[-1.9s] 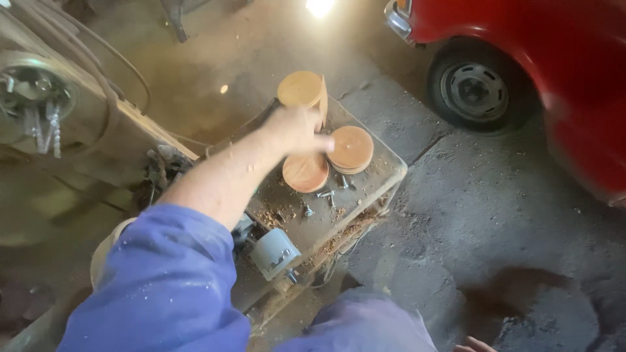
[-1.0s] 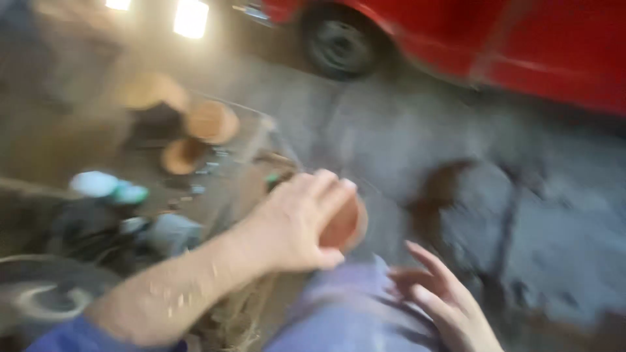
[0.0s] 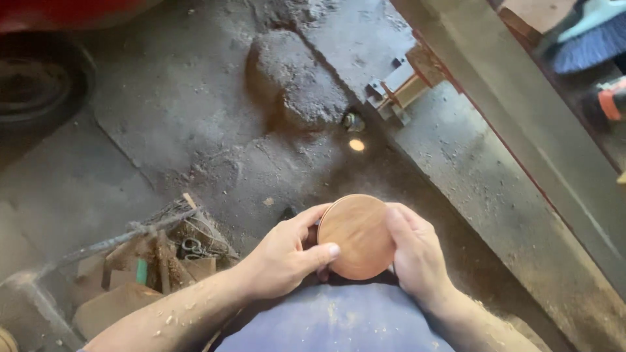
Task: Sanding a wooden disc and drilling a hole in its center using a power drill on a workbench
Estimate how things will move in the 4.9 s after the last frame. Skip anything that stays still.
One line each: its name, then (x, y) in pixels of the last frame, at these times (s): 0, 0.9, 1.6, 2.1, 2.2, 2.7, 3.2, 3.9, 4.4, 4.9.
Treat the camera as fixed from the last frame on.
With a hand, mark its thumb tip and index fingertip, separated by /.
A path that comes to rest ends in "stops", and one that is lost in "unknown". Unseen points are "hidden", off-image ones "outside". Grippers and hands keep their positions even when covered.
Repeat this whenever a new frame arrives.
round wooden disc: (358, 237) (612, 310) outside outside outside outside outside outside outside outside
orange and black cordless drill: (610, 101) (610, 101) (610, 101) (610, 101) (610, 101) (610, 101) (625, 80) outside outside outside
left hand: (337, 252)/(349, 213) (601, 301)/(578, 292) outside outside outside (617, 147)/(608, 135) outside outside outside outside
right hand: (388, 211)/(368, 214) outside/(609, 281) outside outside outside outside outside outside outside outside

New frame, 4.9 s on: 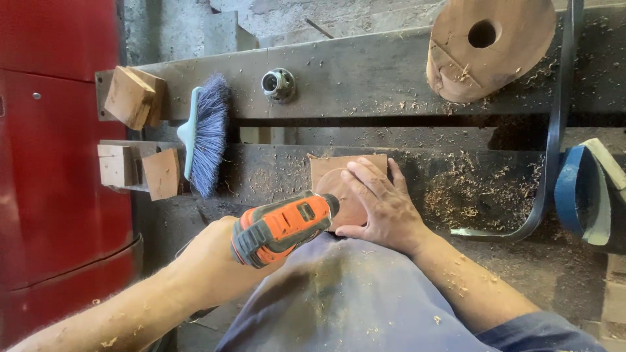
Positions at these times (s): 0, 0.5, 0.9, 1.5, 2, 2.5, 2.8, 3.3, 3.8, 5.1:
orange and black cordless drill: (284, 226) (284, 224) (285, 224) (291, 224) (299, 226) stops
left hand: (284, 250)/(260, 253) (283, 247)/(258, 252) (278, 249)/(256, 252) (281, 255)/(266, 244) (277, 252)/(277, 235) (279, 251)/(272, 237) (280, 248)/(271, 236) (273, 252)/(267, 241) (273, 253)/(267, 243) (291, 255)/(275, 246)

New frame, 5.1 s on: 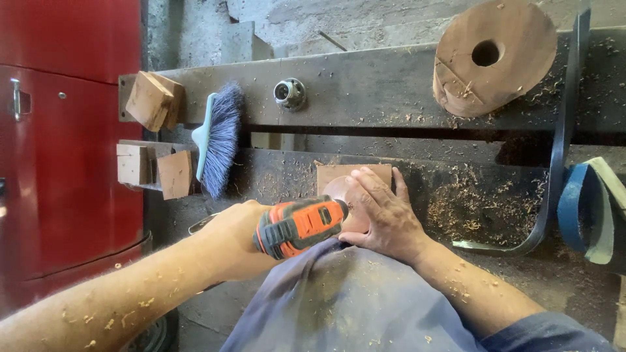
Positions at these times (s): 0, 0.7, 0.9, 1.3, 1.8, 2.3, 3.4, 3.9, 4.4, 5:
round wooden disc: (349, 204) (350, 205) (351, 205) (351, 205) (348, 204) (350, 204) (347, 203) (330, 207) (330, 220) (320, 215)
orange and black cordless drill: (300, 226) (304, 227) (305, 225) (305, 225) (304, 227) (304, 222) hidden hidden (215, 286) (224, 284)
left hand: (292, 257)/(278, 247) (299, 255)/(285, 247) (296, 257)/(285, 247) (316, 252)/(289, 255) (295, 258)/(278, 262) (304, 256)/(286, 257) unknown
right hand: (340, 237)/(347, 183) (340, 236)/(345, 184) (340, 237)/(344, 186) (339, 236)/(348, 187) (341, 234)/(344, 184) (340, 237)/(344, 183) (339, 221)/(353, 165) (311, 227)/(343, 172) (320, 211)/(345, 185) (323, 207)/(340, 204)

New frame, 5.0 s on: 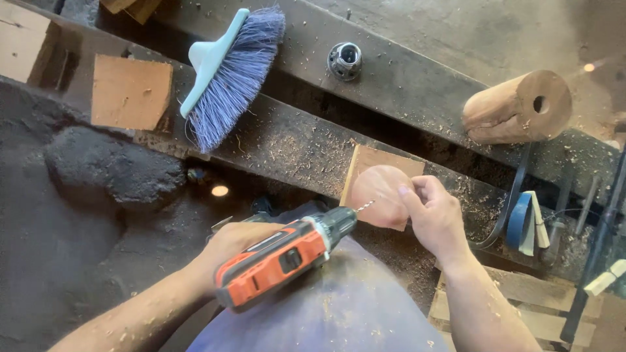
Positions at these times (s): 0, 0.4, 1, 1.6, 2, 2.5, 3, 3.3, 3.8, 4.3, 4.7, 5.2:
round wooden disc: (382, 196) (392, 196) (390, 196) (386, 198) (387, 198) (389, 199) (380, 193) (375, 194) (366, 196) (360, 196) (440, 190) (408, 206)
orange and black cordless drill: (282, 259) (309, 242) (309, 234) (312, 229) (322, 226) (330, 226) (322, 233) (314, 237) (298, 251) (282, 261) (230, 280) (219, 208)
left hand: (286, 258)/(297, 235) (302, 253)/(318, 233) (306, 250)/(306, 237) (315, 245)/(309, 236) (322, 245)/(312, 235) (328, 241)/(319, 233) (315, 243)/(309, 239) (303, 247)/(301, 240) (287, 261)/(276, 254) (273, 270)/(259, 263) (241, 284)/(257, 247) (199, 345)/(212, 308)
right hand: (404, 188)/(405, 189) (408, 187)/(413, 175) (401, 187)/(409, 174) (396, 189)/(404, 175) (398, 189)/(405, 177) (396, 195)/(410, 182) (391, 192)/(409, 180) (386, 190)/(404, 181) (377, 195)/(395, 187) (371, 197)/(390, 185) (460, 186)/(471, 185) (448, 200)/(444, 191)

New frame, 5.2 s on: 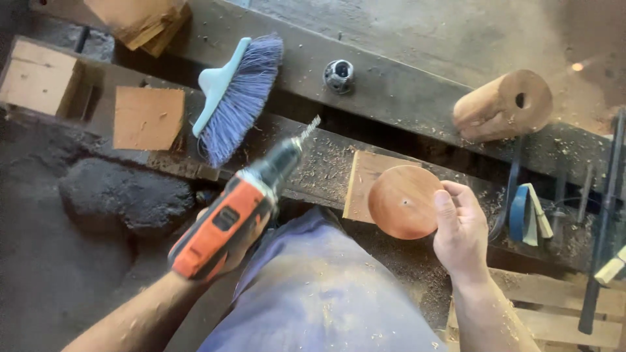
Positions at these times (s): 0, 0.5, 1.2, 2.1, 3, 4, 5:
round wooden disc: (406, 201) (415, 218) (393, 220) (329, 264) (463, 275) (511, 284) (511, 281)
orange and black cordless drill: (233, 213) (267, 144) (282, 141) stops
left hand: (219, 347)/(229, 311) (257, 204)/(259, 187) (268, 202)/(261, 180) (298, 274)/(304, 265) (465, 290)/(445, 281) (516, 294)/(497, 266) (508, 274)/(498, 251)
right hand: (442, 192)/(438, 185) (456, 206)/(444, 199) (426, 214)/(420, 200) (332, 269)/(354, 234) (469, 276)/(462, 249) (530, 276)/(508, 257) (524, 290)/(522, 249)

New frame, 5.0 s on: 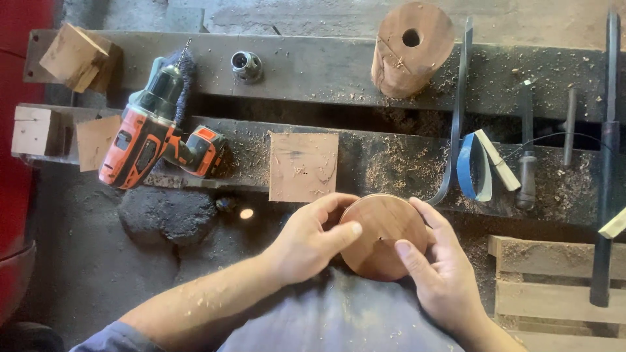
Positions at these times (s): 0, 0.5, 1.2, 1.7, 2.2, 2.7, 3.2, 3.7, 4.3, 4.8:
round wooden disc: (381, 238) (377, 248) (374, 255) (372, 255) (370, 253) (371, 249) (373, 249) (381, 252) (371, 255) (325, 241)
left hand: (356, 228)/(364, 206) (361, 216)/(368, 221) (356, 226)/(365, 225) (356, 233)/(362, 228) (353, 234)/(358, 227) (356, 233)/(358, 226) (358, 232)/(359, 224) (362, 243)/(364, 221) (318, 258)/(366, 179) (307, 230)/(338, 185)
right hand: (402, 246)/(414, 202) (380, 264)/(376, 251) (381, 251)/(375, 246) (381, 257)/(387, 251) (378, 251)/(386, 248) (381, 251)/(386, 248) (371, 261)/(392, 253) (386, 258)/(417, 198) (383, 268)/(391, 238) (435, 199)/(452, 169)

